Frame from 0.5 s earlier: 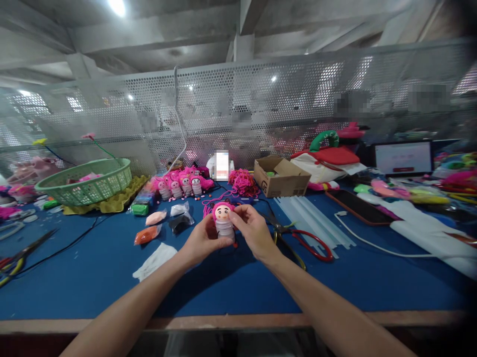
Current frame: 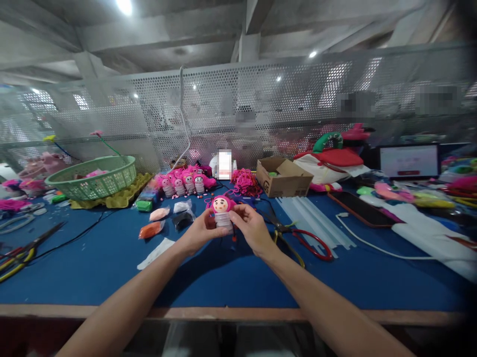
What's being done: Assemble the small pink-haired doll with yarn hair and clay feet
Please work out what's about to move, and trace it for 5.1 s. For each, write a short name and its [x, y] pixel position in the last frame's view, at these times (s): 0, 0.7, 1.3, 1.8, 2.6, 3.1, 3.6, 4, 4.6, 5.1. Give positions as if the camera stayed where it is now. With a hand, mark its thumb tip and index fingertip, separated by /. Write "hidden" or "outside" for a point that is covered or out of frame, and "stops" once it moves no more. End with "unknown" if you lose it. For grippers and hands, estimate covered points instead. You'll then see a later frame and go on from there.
pink-haired doll: [221, 213] [222, 214] [218, 208] [224, 201] [224, 213] [224, 211] [226, 209] [223, 209] [238, 199] [234, 202]
left hand: [230, 231]/[226, 212] [232, 232]/[225, 214] [229, 224]/[219, 207] [224, 219]/[215, 195] [211, 205]/[209, 204] [216, 209]/[212, 203] [212, 209]/[207, 208] [212, 211]/[210, 214] [223, 218]/[221, 219] [226, 221]/[221, 214]
right hand: [230, 212]/[232, 211] [231, 219]/[229, 208] [225, 219]/[228, 210] [222, 211]/[221, 205] [221, 221]/[220, 212] [221, 219]/[221, 210] [222, 217]/[222, 209] [220, 218]/[222, 209] [232, 206]/[235, 201] [229, 210]/[231, 204]

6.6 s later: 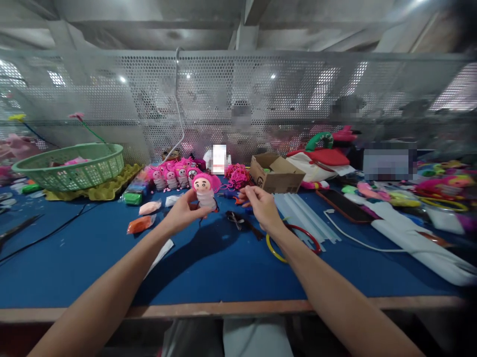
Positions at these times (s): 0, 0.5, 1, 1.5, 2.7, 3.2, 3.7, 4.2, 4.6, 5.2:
pink-haired doll: [205, 191] [213, 211] [211, 204] [215, 214] stops
left hand: [214, 210]/[211, 198] [216, 229]/[215, 215] [218, 220]/[214, 206] [218, 234]/[219, 217] [221, 237]/[219, 221] [223, 232]/[220, 217] [224, 234]/[221, 217] [223, 234]/[221, 220] stops
right hand: [246, 186]/[240, 193] [236, 209]/[233, 213] [224, 225]/[223, 229] [237, 225]/[238, 222] [229, 204]/[224, 204] [229, 203]/[228, 203] [230, 204]/[228, 204] [230, 204]/[229, 206] [230, 204]/[230, 208] [229, 209]/[228, 206]

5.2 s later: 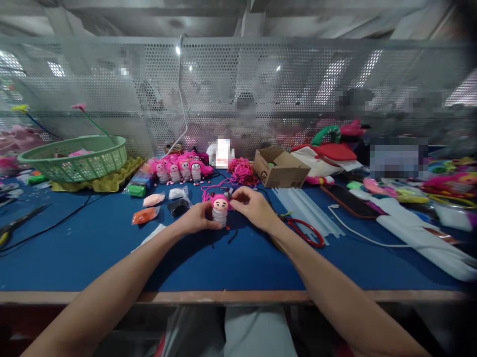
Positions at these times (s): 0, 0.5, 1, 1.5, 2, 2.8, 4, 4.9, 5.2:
small silver hair clip: [233, 191] [235, 191] [230, 196] [245, 185] [233, 186] [227, 193] [227, 199] [227, 198] [225, 195]
left hand: [223, 228]/[223, 214] [224, 229]/[224, 215] [226, 229]/[224, 215] [221, 229]/[221, 214] [220, 226]/[215, 212] [223, 191]/[218, 188] [224, 226]/[220, 205] [223, 226]/[219, 208] [221, 224]/[217, 206]
right hand: [232, 202]/[232, 198] [238, 194]/[240, 195] [234, 195]/[238, 201] [248, 188]/[245, 187] [243, 194]/[232, 190] [235, 194]/[234, 197] [230, 205]/[232, 204] [231, 205]/[231, 203] [230, 201]/[231, 201]

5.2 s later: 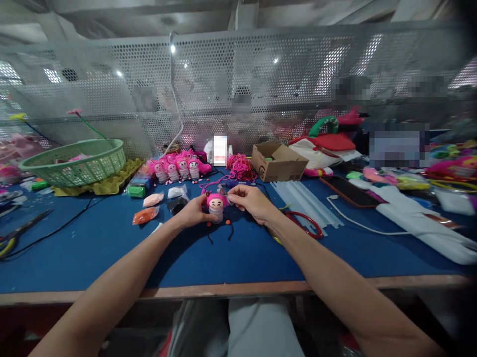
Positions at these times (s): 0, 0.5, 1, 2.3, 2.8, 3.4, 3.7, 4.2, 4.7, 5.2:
blue hot glue gun: [238, 186] [238, 186] [238, 186] [257, 162] [261, 133] [265, 132] [274, 147] [264, 169] [254, 178] [256, 176]
small silver hair clip: [222, 191] [219, 194] [202, 187] hidden hidden hidden [259, 201] [213, 162] [217, 170] [215, 171]
red-handled scissors: [304, 223] [304, 223] [304, 223] [304, 223] [304, 223] [302, 227] [293, 236] stops
left hand: [220, 220]/[215, 203] [215, 197]/[215, 177] [200, 180]/[199, 181] [193, 179]/[191, 183] [210, 183]/[208, 189] [282, 245]/[283, 247] [251, 204]/[246, 208] [214, 171]/[209, 171] [214, 176]/[209, 175] [211, 174]/[206, 173]
right hand: [227, 197]/[228, 197] [225, 198]/[226, 195] [259, 167]/[259, 173] [251, 176]/[252, 177] [250, 140]/[251, 143] [255, 141]/[253, 145] [261, 160]/[259, 169] [250, 183]/[250, 186] [245, 193]/[240, 192] [245, 190]/[243, 193]

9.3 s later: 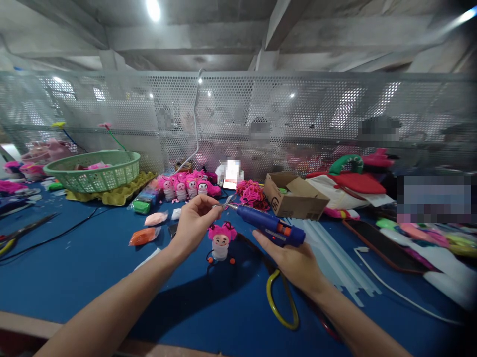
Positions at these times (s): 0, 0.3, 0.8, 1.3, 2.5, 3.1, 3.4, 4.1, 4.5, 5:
blue hot glue gun: [271, 225] [271, 225] [277, 216] [275, 215] [256, 215] hidden hidden hidden hidden hidden
small silver hair clip: [228, 201] [227, 201] [226, 199] [224, 195] hidden [237, 221] [241, 229] [242, 228] [243, 224] [241, 228]
left hand: [223, 208]/[218, 208] [224, 208]/[218, 207] [223, 206]/[217, 206] [220, 203]/[214, 202] [199, 193]/[193, 191] [231, 221]/[227, 218] [235, 229]/[231, 226] [238, 231]/[237, 225] [231, 222]/[236, 219] [229, 226]/[237, 227]
right hand: [259, 231]/[252, 233] [260, 235]/[254, 232] [261, 226]/[256, 232] [262, 224]/[260, 230] [255, 216]/[264, 229] [242, 204]/[239, 217] [251, 221]/[248, 225] [253, 225]/[246, 228] [259, 217]/[259, 230] [244, 229]/[248, 236]

